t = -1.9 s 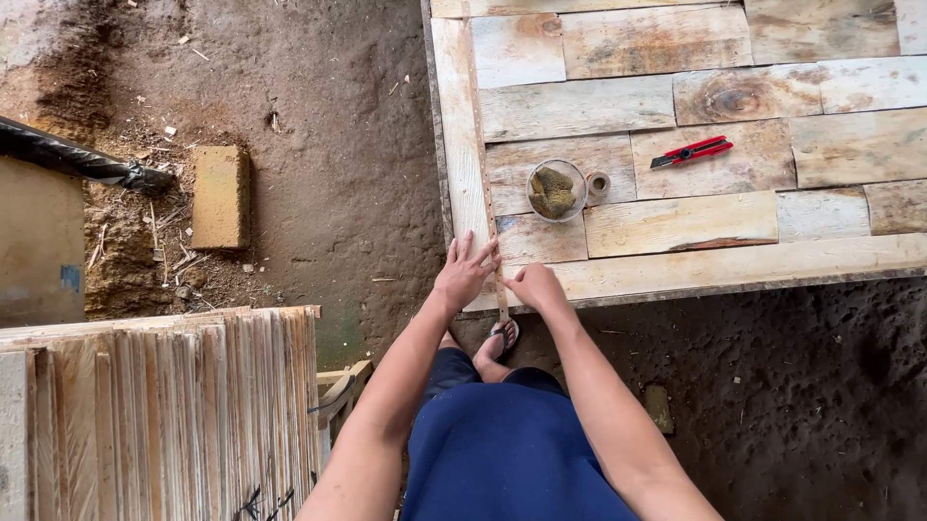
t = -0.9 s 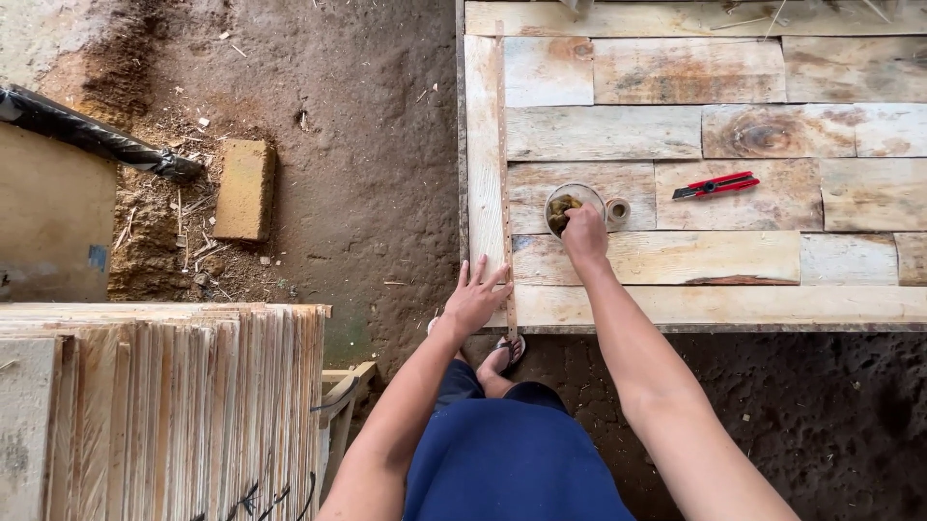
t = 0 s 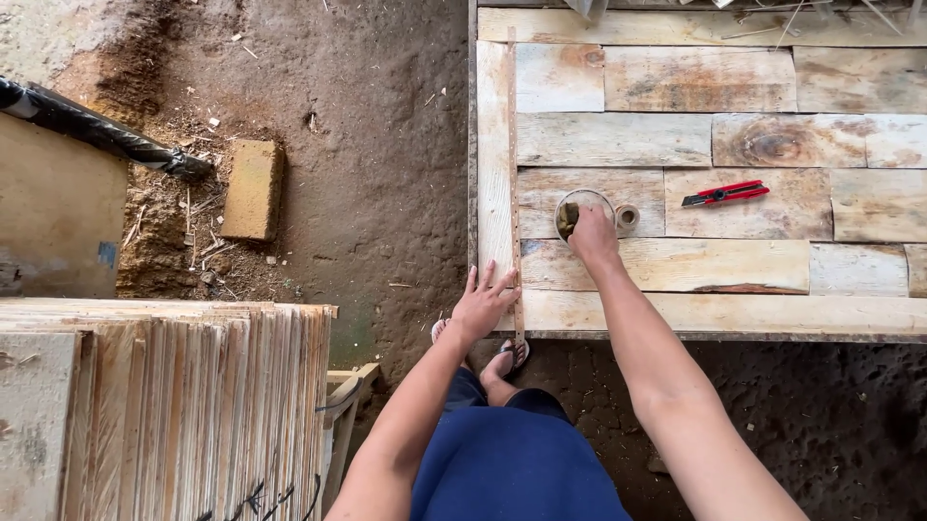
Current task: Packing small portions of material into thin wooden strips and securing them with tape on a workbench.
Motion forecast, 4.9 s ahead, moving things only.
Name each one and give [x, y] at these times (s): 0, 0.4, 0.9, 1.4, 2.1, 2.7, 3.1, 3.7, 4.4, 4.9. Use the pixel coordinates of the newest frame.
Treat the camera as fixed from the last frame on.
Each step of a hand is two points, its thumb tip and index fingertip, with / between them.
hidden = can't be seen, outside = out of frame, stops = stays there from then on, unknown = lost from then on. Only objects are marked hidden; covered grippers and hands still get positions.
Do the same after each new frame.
left hand: [500, 309]/[518, 294] [498, 309]/[518, 294] [493, 302]/[515, 287] [490, 298]/[512, 285] [486, 299]/[510, 288] [483, 299]/[509, 288] [481, 301]/[509, 288] [482, 301]/[508, 288] [483, 303]/[514, 290] [489, 309]/[519, 294]
right hand: [584, 234]/[581, 221] [587, 232]/[586, 224] [526, 297]/[523, 296] [519, 305]/[521, 295] [518, 305]/[523, 303] [515, 309]/[527, 302] [517, 311]/[528, 302] [510, 304]/[527, 300] [511, 300]/[518, 301] [509, 309]/[519, 309]

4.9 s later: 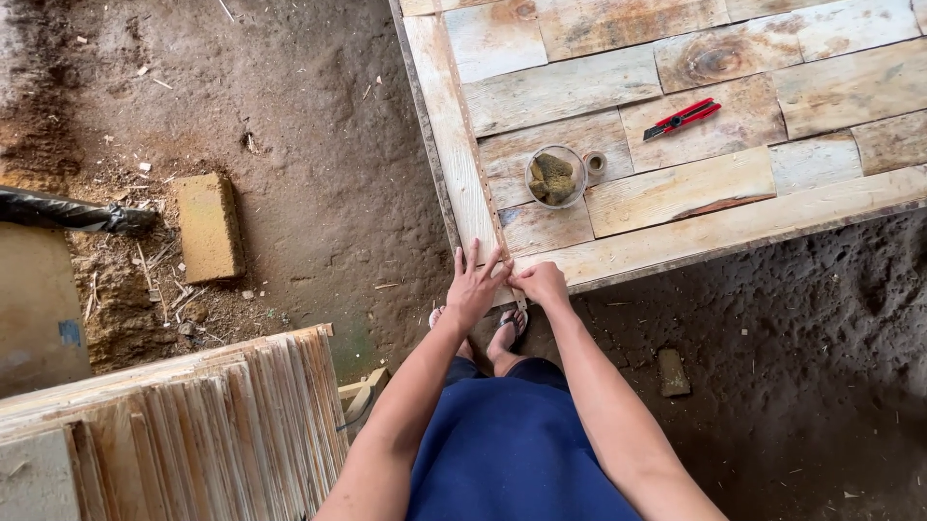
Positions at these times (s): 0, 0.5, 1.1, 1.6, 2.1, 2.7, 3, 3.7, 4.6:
short brown paper tape strip: [520, 300] [526, 304] hidden hidden hidden [521, 307] [540, 284] [551, 213] [556, 179]
left hand: [487, 288]/[513, 265] [486, 293]/[514, 274] [479, 298]/[513, 283] [483, 300]/[514, 287] [485, 295]/[504, 293] [484, 295]/[504, 292] [484, 295]/[511, 293] [541, 226]/[540, 209] [550, 187]/[551, 181]
right hand: [506, 282]/[515, 280] [512, 288]/[516, 286] [515, 283]/[519, 285] [518, 288]/[517, 288] [517, 289]/[514, 291] [518, 286]/[518, 283] [543, 245]/[548, 243] [570, 196]/[573, 188] [562, 182]/[557, 179]

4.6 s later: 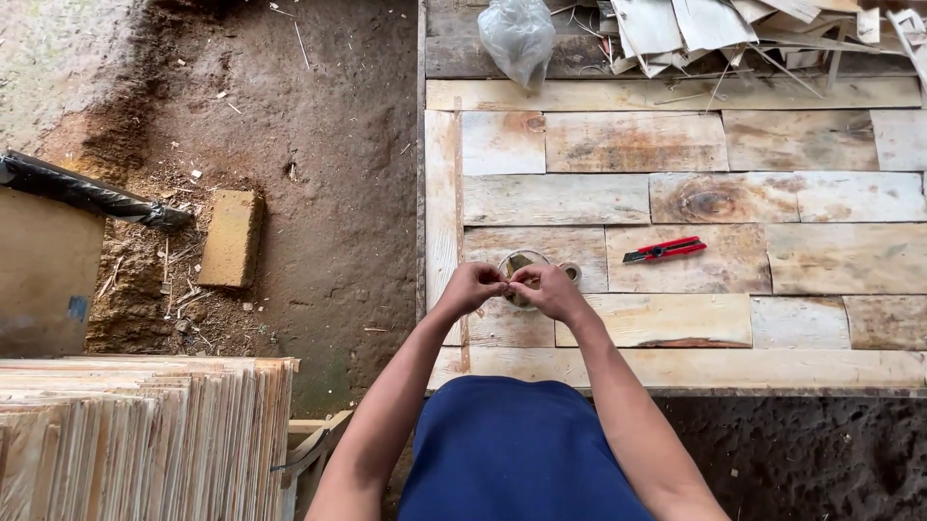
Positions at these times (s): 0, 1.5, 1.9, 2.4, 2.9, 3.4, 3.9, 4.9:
short brown paper tape strip: hidden [488, 258] [485, 267] [456, 303] [446, 323] [442, 307] [445, 315] [445, 334]
left hand: [506, 289]/[509, 283] [503, 243]/[503, 235] [495, 251]/[481, 225] [467, 287]/[448, 264] [457, 310]/[440, 287] [447, 312]/[437, 294] [453, 317]/[444, 300] [452, 337]/[440, 311]
right hand: [513, 289]/[511, 284] [524, 272]/[523, 260] [531, 263]/[525, 262] [503, 293]/[512, 273] [498, 291]/[506, 272] [504, 280]/[508, 274] [503, 287]/[505, 277] [535, 286]/[538, 282]

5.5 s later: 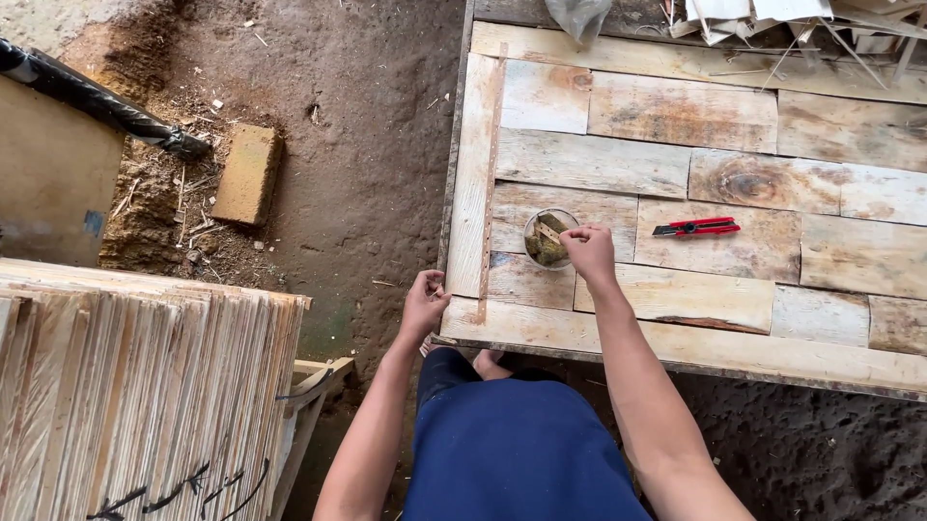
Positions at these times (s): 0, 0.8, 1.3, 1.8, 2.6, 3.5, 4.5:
short brown paper tape strip: [550, 233] [473, 272] [453, 293] [460, 305] stops
left hand: [447, 297]/[441, 275] [437, 321]/[439, 301] [447, 334]/[444, 302] [446, 333]/[454, 294] [444, 328]/[460, 301] stops
right hand: [562, 238]/[564, 235] [480, 276]/[478, 278] [466, 300]/[461, 304] [468, 304]/[466, 308] [476, 318]/[463, 300] [485, 320]/[471, 299] [479, 313]/[457, 284]

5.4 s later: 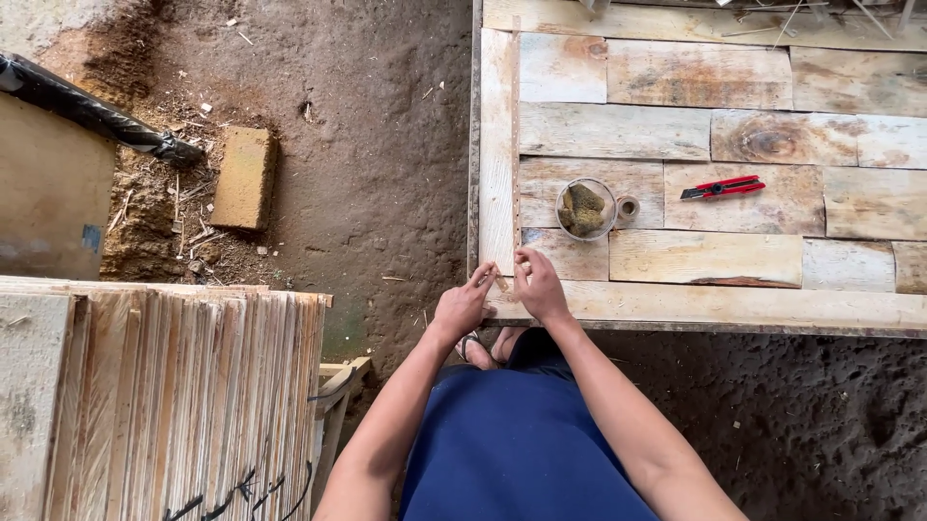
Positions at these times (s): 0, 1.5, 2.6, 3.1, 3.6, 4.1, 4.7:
short brown paper tape strip: hidden [565, 260] [598, 220] [604, 224] stops
left hand: [492, 313]/[495, 274] [562, 268]/[570, 222] [592, 228]/[585, 208] [601, 231]/[598, 207] [602, 230]/[591, 200] stops
right hand: [517, 268]/[514, 253] [569, 260]/[566, 256] [619, 216]/[616, 208] [612, 229]/[612, 224] [614, 226]/[614, 223] [619, 220]/[617, 205] [611, 231]/[613, 228]

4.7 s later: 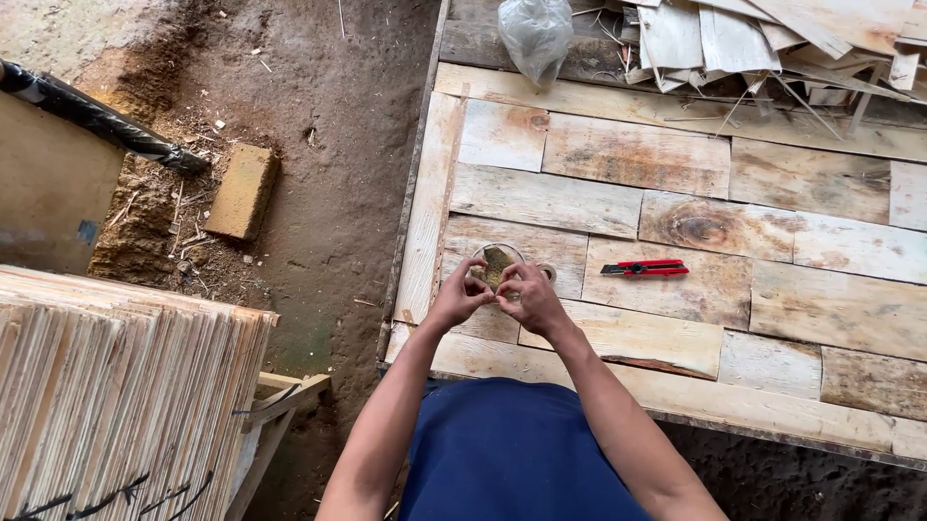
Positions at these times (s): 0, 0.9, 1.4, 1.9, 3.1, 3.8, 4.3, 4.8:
short brown paper tape strip: [494, 295] hidden hidden hidden hidden hidden [310, 304] [303, 302]
left hand: [491, 298]/[489, 266] [496, 305]/[500, 271] [488, 306]/[499, 269] [485, 307]/[497, 269] [426, 324]/[421, 297] [373, 321]/[374, 297] [339, 318]/[344, 295] [333, 317]/[341, 298]
right hand: [498, 301]/[500, 298] [497, 250]/[491, 262] [500, 252]/[498, 258] [510, 257]/[511, 251] [493, 291]/[492, 269] [456, 279]/[483, 257] [445, 274]/[477, 260] [479, 268]/[485, 261]

